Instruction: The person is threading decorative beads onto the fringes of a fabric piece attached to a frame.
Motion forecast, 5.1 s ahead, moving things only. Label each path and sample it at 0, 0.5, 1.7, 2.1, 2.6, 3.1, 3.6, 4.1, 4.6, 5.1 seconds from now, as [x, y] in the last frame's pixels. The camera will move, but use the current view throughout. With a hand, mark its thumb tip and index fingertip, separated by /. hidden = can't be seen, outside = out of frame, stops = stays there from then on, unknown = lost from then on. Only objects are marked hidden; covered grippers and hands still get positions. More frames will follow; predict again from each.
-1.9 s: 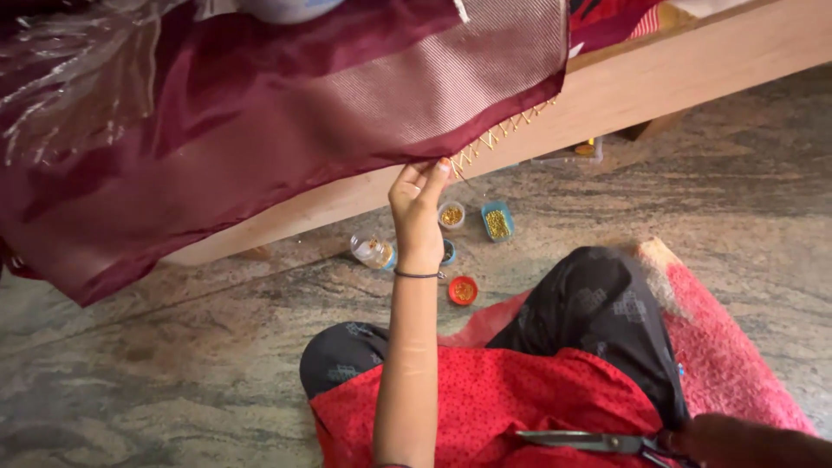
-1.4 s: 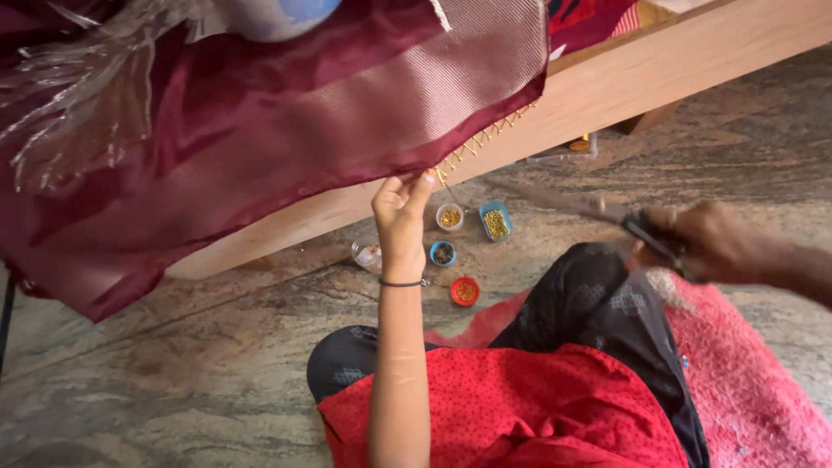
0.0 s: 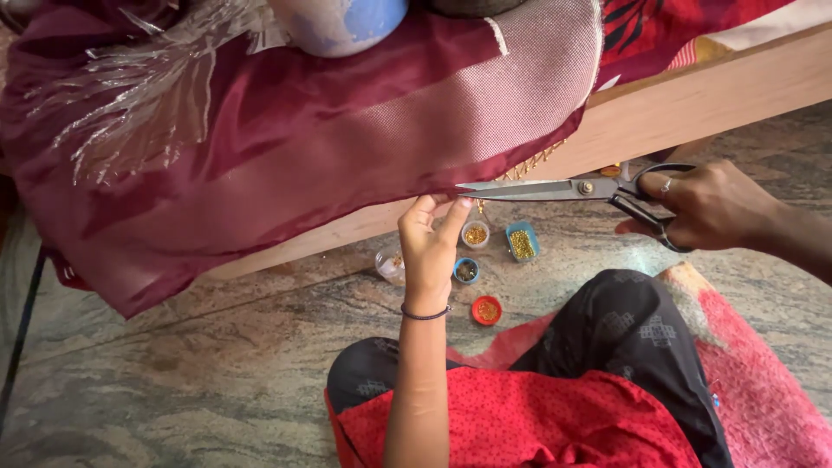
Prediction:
large black-handled scissors: [585, 189] [587, 186] [584, 185] [583, 185] [588, 192] [575, 191] [572, 188] stops
left hand: [467, 200]/[467, 194] [466, 198]/[464, 193] [462, 198]/[461, 193] [460, 199]/[456, 196] [453, 198]/[453, 200] [452, 199]/[455, 202] [449, 198]/[449, 203] [448, 200]/[449, 202] [441, 198]/[443, 200] [442, 199]/[441, 200]
right hand: [625, 238]/[650, 203] [628, 232]/[655, 202] [628, 231]/[646, 203] [628, 227]/[650, 203] [626, 243]/[653, 207] [614, 241]/[640, 207] [612, 236]/[635, 206] [614, 231]/[634, 204] [613, 234]/[635, 208] [606, 239]/[627, 205]

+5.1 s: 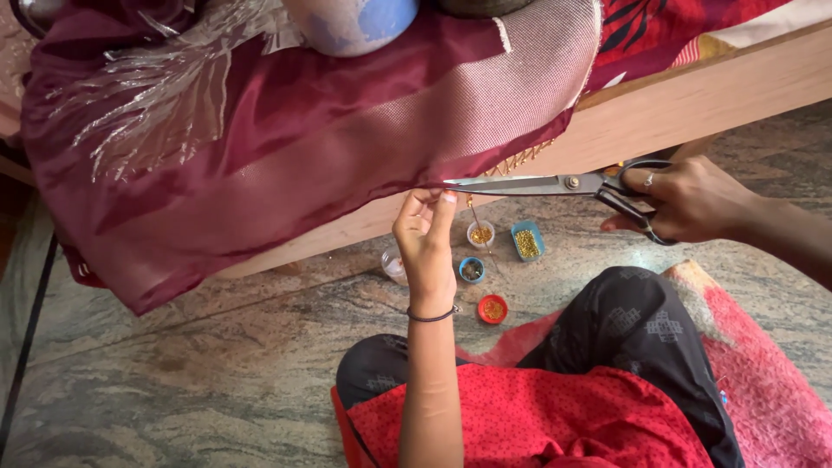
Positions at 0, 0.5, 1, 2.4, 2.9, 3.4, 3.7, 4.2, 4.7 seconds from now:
large black-handled scissors: [572, 183] [571, 183] [571, 182] [574, 184] [584, 179] [590, 177] [584, 187] [574, 192] [567, 187]
left hand: [449, 195]/[448, 195] [450, 195]/[449, 199] [452, 196]/[450, 200] [455, 196]/[453, 200] [436, 202]/[427, 199] [447, 204]/[421, 198] [434, 202]/[409, 203] [442, 204]/[412, 206] [444, 203]/[412, 212]
right hand: [610, 233]/[630, 199] [611, 229]/[629, 201] [615, 225]/[632, 203] [617, 226]/[638, 204] [618, 230]/[647, 203] [622, 224]/[654, 205] [619, 234]/[644, 207] [611, 235]/[634, 207] [605, 227]/[630, 204]

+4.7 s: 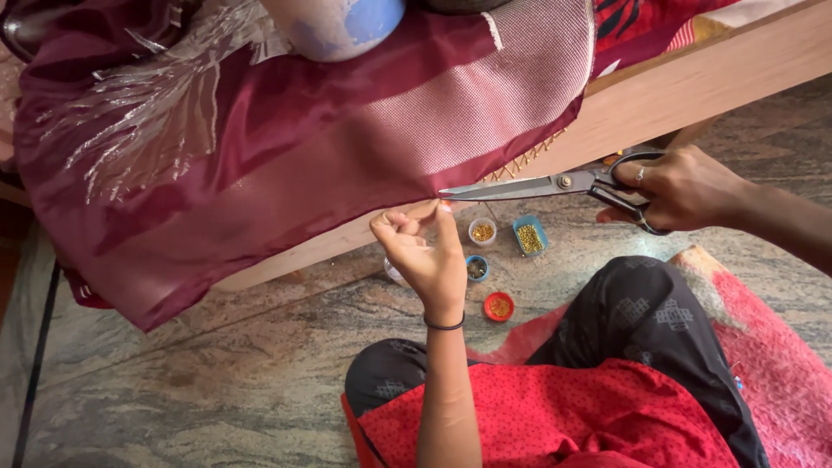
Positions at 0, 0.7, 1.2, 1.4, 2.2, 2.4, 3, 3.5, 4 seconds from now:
left hand: [442, 206]/[410, 216] [440, 207]/[412, 218] [439, 208]/[411, 218] [439, 208]/[409, 220] [398, 214]/[402, 208] [390, 219]/[398, 207] [441, 209]/[406, 190] [435, 209]/[401, 187] [417, 213]/[399, 197]
right hand: [605, 220]/[629, 195] [603, 228]/[622, 198] [599, 238]/[615, 212] [597, 241]/[614, 213] [604, 241]/[623, 213] [608, 240]/[619, 207] [603, 245]/[619, 204] [602, 239]/[626, 207] [600, 238]/[622, 209]

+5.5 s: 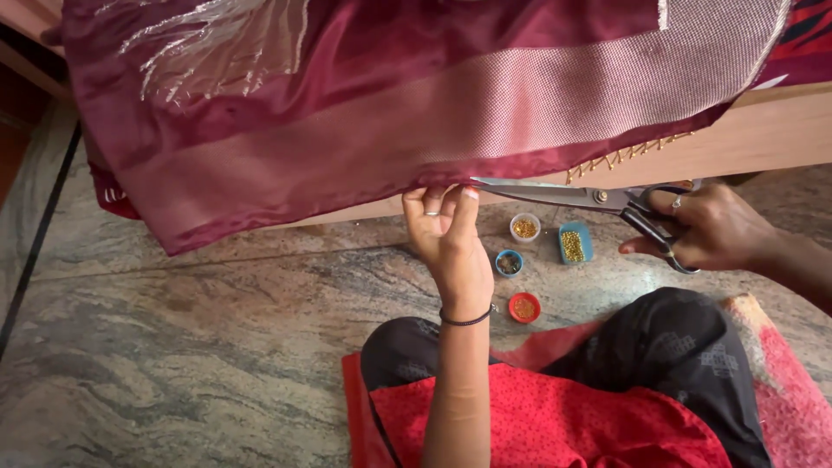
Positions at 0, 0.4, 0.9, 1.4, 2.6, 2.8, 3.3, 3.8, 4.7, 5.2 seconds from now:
large black-handled scissors: [599, 198] [600, 194] [600, 194] [621, 197] [610, 194] stops
left hand: [472, 192]/[437, 177] [470, 193]/[438, 179] [470, 194]/[437, 176] [476, 195]/[451, 188] [475, 196]/[453, 183] [477, 194]/[454, 184] [475, 194]/[452, 183] [473, 194]/[451, 182] [473, 192]/[445, 186] [474, 193]/[445, 186]
right hand: [626, 256]/[659, 226] [628, 250]/[656, 225] [630, 244]/[663, 222] [642, 261]/[683, 228] [637, 257]/[666, 226] [641, 257]/[670, 224] [640, 259]/[674, 227] [634, 251]/[662, 219] stops

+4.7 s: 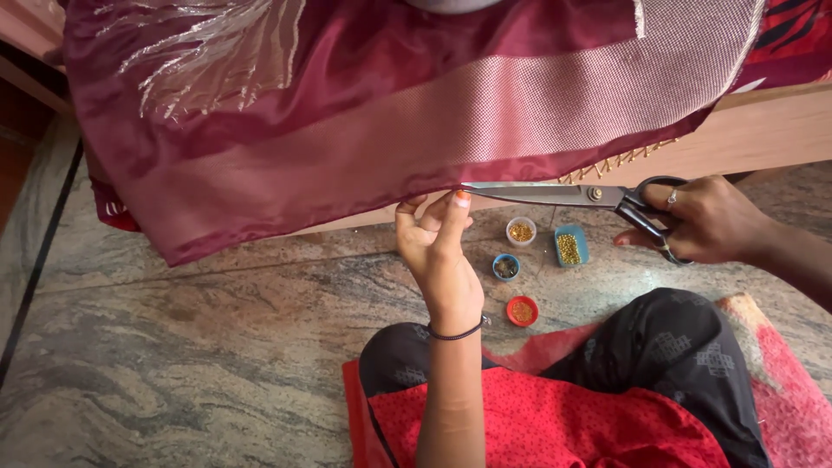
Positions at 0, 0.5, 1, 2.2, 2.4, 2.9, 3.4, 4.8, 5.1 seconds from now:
large black-handled scissors: [594, 194] [595, 193] [599, 194] [610, 200] [602, 202] [584, 197] [573, 190] stops
left hand: [460, 196]/[433, 191] [461, 197]/[433, 191] [459, 197]/[428, 194] [432, 203]/[429, 194] [426, 199]/[428, 199] [431, 199]/[434, 197] [434, 200]/[436, 198] stops
right hand: [623, 247]/[651, 217] [624, 243]/[651, 214] [626, 246]/[653, 220] [630, 262]/[667, 230] [625, 264]/[659, 231] [614, 254]/[639, 218] [609, 241]/[631, 208] stops

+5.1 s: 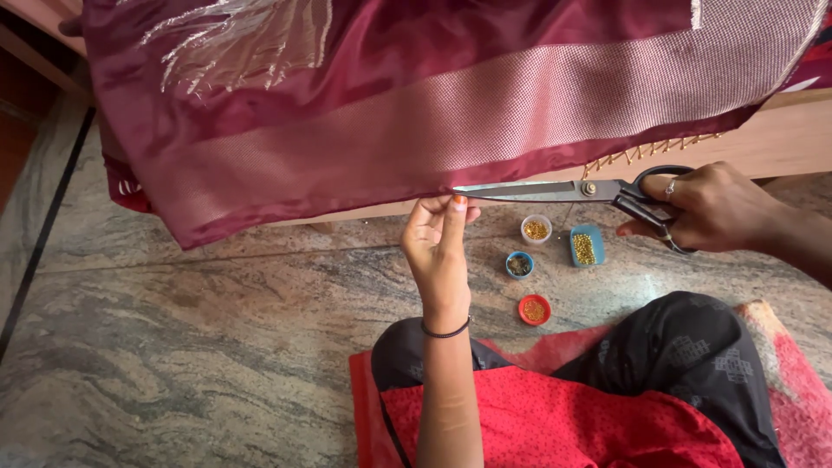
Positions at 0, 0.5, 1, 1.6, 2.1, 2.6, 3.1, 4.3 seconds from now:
large black-handled scissors: [588, 190] [587, 189] [613, 190] [591, 321] [591, 198] [577, 184] [579, 182] [584, 176]
maroon fabric with beaded fringe: [400, 86] [400, 86] [399, 87] [386, 89] [388, 104] [379, 103] stops
left hand: [458, 200]/[462, 201] [458, 199]/[461, 198] [451, 203]/[449, 197] [404, 185]/[404, 181] [417, 199]/[405, 188] [428, 196]/[415, 185] [429, 196]/[406, 191] [431, 197]/[406, 190]
right hand: [627, 242]/[650, 211] [626, 239]/[650, 212] [639, 246]/[679, 222] [637, 362]/[632, 328] [633, 263]/[650, 229] [622, 246]/[642, 212] [629, 243]/[640, 208] [634, 235]/[654, 205]

